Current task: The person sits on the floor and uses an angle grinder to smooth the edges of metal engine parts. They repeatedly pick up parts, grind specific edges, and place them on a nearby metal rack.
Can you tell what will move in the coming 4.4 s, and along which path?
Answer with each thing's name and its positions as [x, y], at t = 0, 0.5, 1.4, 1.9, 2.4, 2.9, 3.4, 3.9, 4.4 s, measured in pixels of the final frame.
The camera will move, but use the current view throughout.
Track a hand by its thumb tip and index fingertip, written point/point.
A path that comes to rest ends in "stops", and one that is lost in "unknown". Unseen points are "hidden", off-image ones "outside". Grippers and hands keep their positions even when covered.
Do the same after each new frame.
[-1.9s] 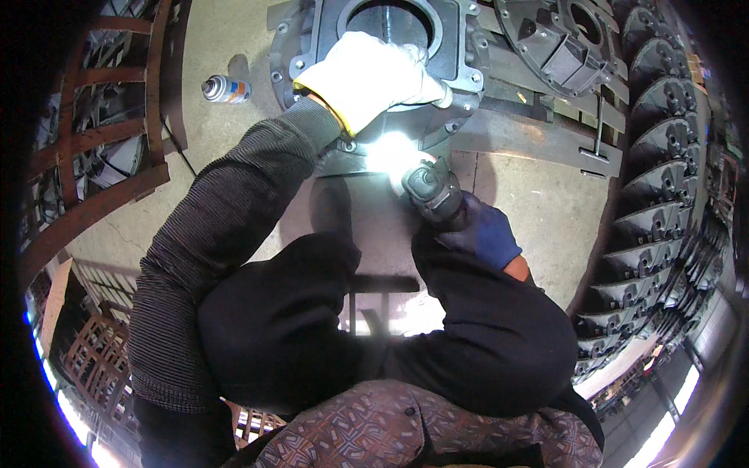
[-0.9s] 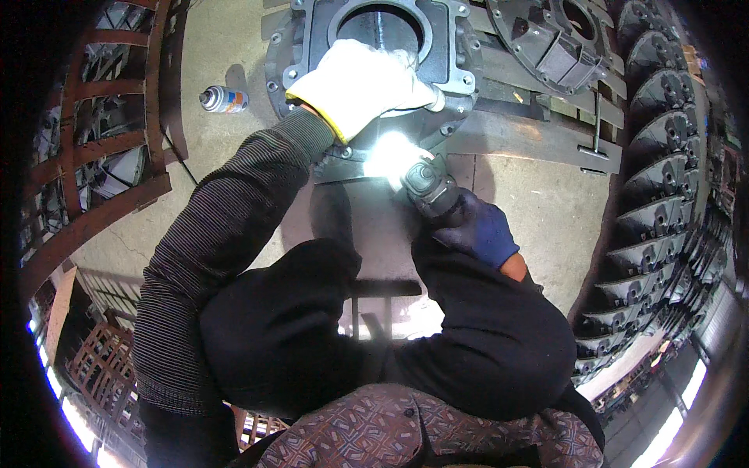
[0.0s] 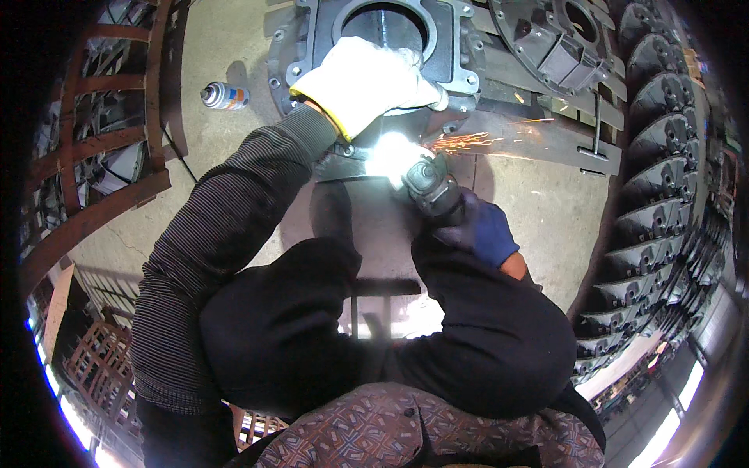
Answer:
angle grinder: [428, 185] [439, 190] [453, 179] [427, 183] [427, 186] [427, 186] [425, 190] [430, 187] [431, 187]
left hand: [426, 99]/[413, 79] [415, 102]/[417, 85] [377, 90]/[403, 70] [420, 100]/[403, 82] [425, 102]/[394, 79] [421, 101]/[398, 79] [397, 90]/[387, 72] [419, 98]/[405, 81] unknown
right hand: [436, 231]/[451, 181] [445, 238]/[461, 197] [455, 226]/[468, 190] [439, 232]/[451, 187] [439, 233]/[452, 182] [438, 233]/[449, 187] stops

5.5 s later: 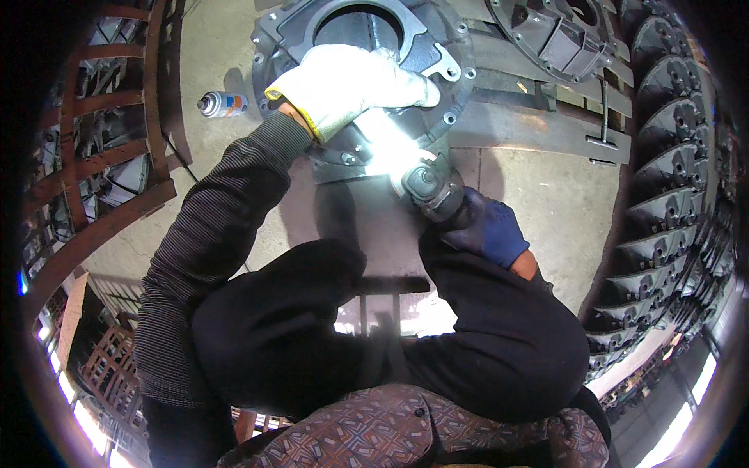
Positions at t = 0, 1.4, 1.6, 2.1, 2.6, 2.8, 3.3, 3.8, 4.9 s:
angle grinder: [431, 191] [429, 187] [433, 196] [425, 195] [446, 184] [448, 184] [449, 180] [445, 181] [407, 183]
round gray metal engine housing: [363, 62] [371, 62] [371, 60] [367, 60] [351, 53] [352, 53] [353, 53] [354, 55] [348, 58]
left hand: [391, 90]/[382, 66] [399, 94]/[416, 88] [400, 88]/[423, 79] [392, 94]/[410, 78] [372, 78]/[367, 56] [381, 74]/[374, 50] [416, 79]/[419, 57] [412, 70]/[386, 60] [411, 69]/[383, 62]
right hand: [445, 238]/[455, 186] [445, 236]/[455, 188] [448, 241]/[458, 194] [445, 239]/[451, 194] [456, 236]/[466, 195] [458, 237]/[468, 194] [457, 233]/[468, 188] [454, 232]/[465, 188] [426, 225]/[434, 179]

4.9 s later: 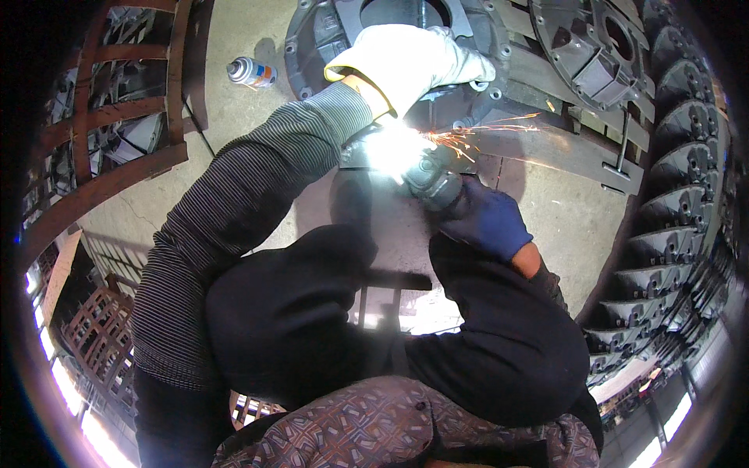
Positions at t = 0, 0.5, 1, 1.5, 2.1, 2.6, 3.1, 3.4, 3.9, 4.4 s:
angle grinder: [431, 180] [474, 182] [464, 180] [485, 177] [483, 176] [482, 175] [481, 176] [475, 177] [482, 177] [474, 180]
round gray metal engine housing: [398, 47] [403, 43] [413, 50] [404, 51] [398, 51] [399, 49] [403, 52] [401, 52] [409, 51] [407, 58]
left hand: [459, 71]/[430, 57] [451, 75]/[474, 67] [454, 86]/[449, 67] [381, 64]/[408, 42] [359, 77]/[394, 66] [383, 90]/[403, 74] [433, 85]/[471, 71] [397, 83]/[440, 82] [432, 84]/[475, 81] [413, 82]/[428, 58]
right hand: [444, 225]/[457, 181] [475, 233]/[492, 192] [469, 232]/[484, 191] [478, 227]/[499, 192] [476, 225]/[497, 193] [475, 224]/[495, 192] [474, 224]/[494, 190] [472, 228]/[490, 191] [475, 225]/[496, 192] [471, 229]/[488, 193]

